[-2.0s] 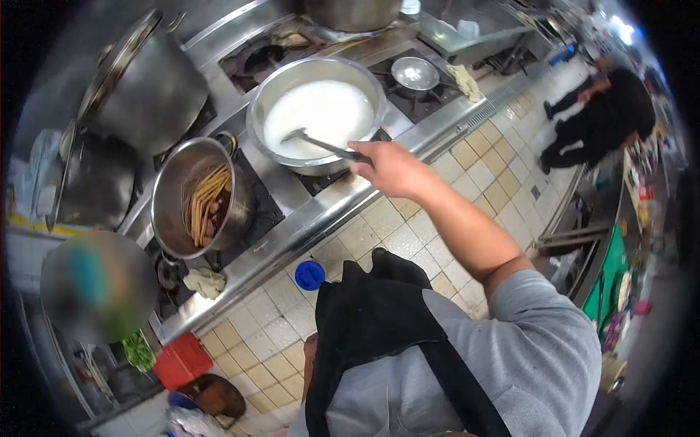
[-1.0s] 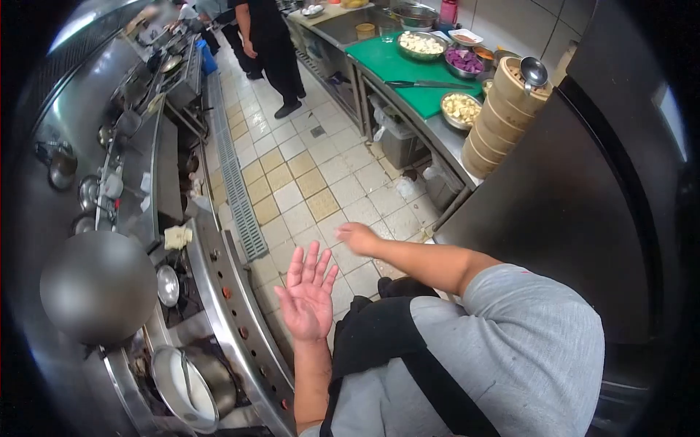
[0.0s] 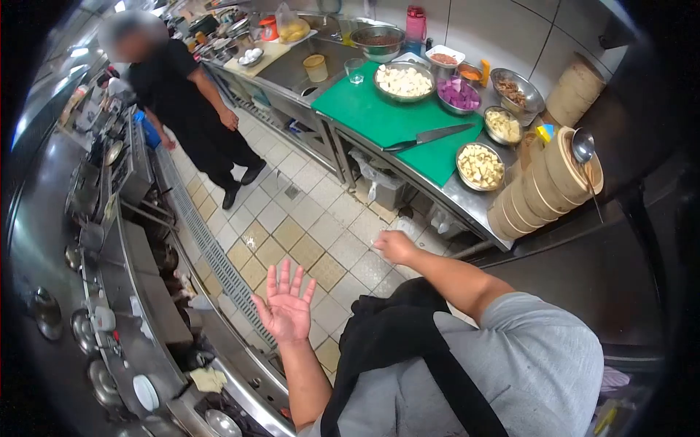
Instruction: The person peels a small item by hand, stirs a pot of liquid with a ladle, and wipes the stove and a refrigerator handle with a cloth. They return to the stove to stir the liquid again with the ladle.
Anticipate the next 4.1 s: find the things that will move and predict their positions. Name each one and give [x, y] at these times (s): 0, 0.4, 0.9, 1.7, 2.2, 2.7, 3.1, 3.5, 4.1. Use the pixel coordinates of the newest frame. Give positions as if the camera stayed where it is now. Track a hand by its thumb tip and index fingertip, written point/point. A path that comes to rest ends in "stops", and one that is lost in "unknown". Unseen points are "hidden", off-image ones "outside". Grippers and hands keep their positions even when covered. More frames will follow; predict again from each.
pink and white striped towel: [615, 379] [615, 379] [615, 379] [615, 379] [615, 379] [615, 379] [609, 386] hidden [612, 407]
left hand: [254, 297]/[277, 266] [318, 315]/[316, 316] [293, 259]/[293, 259] [342, 250]/[339, 247] [428, 298]/[422, 287] [551, 361]/[554, 351] [596, 371]/[594, 365] [596, 403]/[596, 401] [600, 399]/[602, 386]
right hand: [375, 248]/[380, 249] [459, 279]/[466, 279] [441, 266]/[442, 262] [410, 383]/[415, 378] [474, 393]/[471, 393] [441, 433]/[436, 433] outside outside [607, 397]/[596, 384]

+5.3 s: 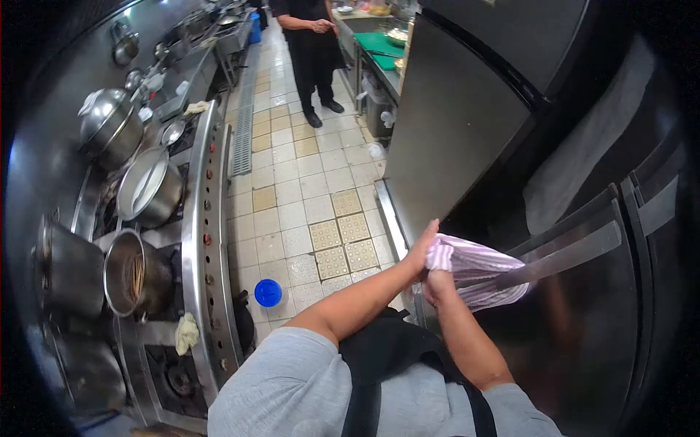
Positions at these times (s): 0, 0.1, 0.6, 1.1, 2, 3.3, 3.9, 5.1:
pink and white striped towel: [475, 270] [475, 271] [479, 269] [475, 284] hidden [418, 269] stops
pale yellow cloth: [197, 107] [197, 107] [197, 107] [197, 107] [197, 107] [196, 112] [192, 206] [198, 116]
left hand: [431, 225]/[445, 228] [430, 230]/[449, 239] [401, 266]/[407, 261] [255, 252]/[261, 252] [284, 319]/[289, 322] [276, 234]/[282, 240] [339, 291]/[346, 293] [260, 233]/[265, 240]
right hand: [440, 241]/[429, 235] [437, 246]/[427, 241] [447, 258]/[455, 252] [434, 292]/[433, 292] [304, 165]/[306, 160] [202, 113]/[196, 113] [196, 206]/[185, 208] [180, 120]/[177, 119]

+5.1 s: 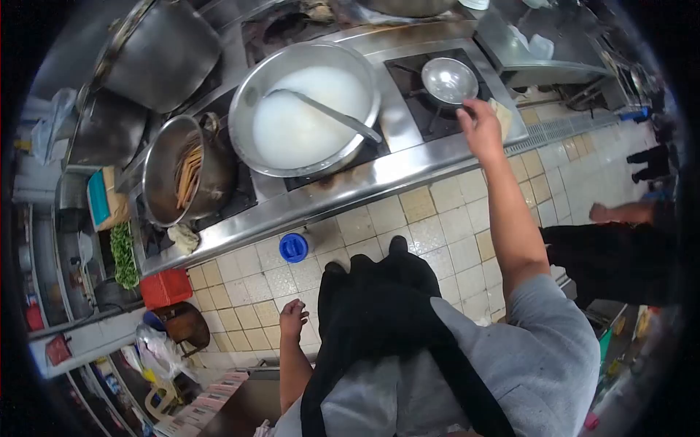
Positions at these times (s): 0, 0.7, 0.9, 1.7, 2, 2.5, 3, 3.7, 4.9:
long metal ladle: [326, 110] [299, 104] [307, 121] [316, 120] [330, 105] [324, 118] [291, 153] [349, 95] [339, 101]
left hand: [300, 304]/[300, 303] [262, 306]/[265, 303] [251, 296]/[253, 293] [258, 292]/[262, 288] [263, 296]/[267, 292] [262, 301]/[266, 297] [262, 297]/[265, 293] [267, 301]/[271, 297] [274, 306]/[276, 302]
right hand: [460, 114]/[464, 104] [322, 122]/[326, 119] [324, 145]/[330, 141] [329, 145]/[329, 137] [353, 126]/[353, 120] [345, 141]/[346, 129] [315, 174]/[315, 165] [369, 113]/[375, 110] [347, 124]/[354, 123]

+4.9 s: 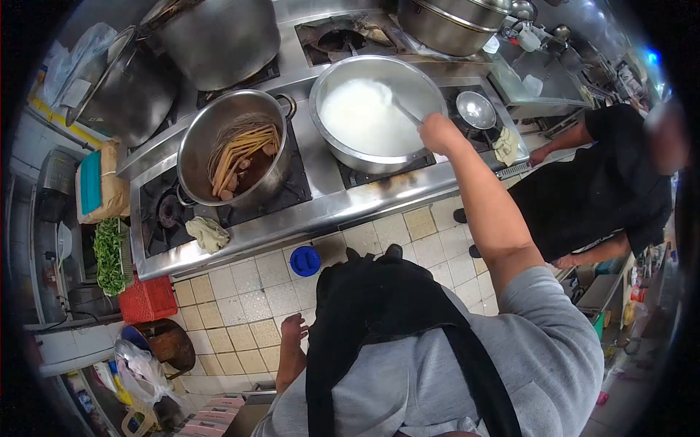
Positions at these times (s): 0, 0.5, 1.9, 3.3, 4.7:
long metal ladle: [407, 113] [389, 130] [414, 95] [407, 126] [421, 100]
right hand: [426, 130]/[427, 131] [414, 141]/[415, 140] [440, 109]/[440, 108] [427, 142]/[431, 143] [450, 119]/[450, 119]

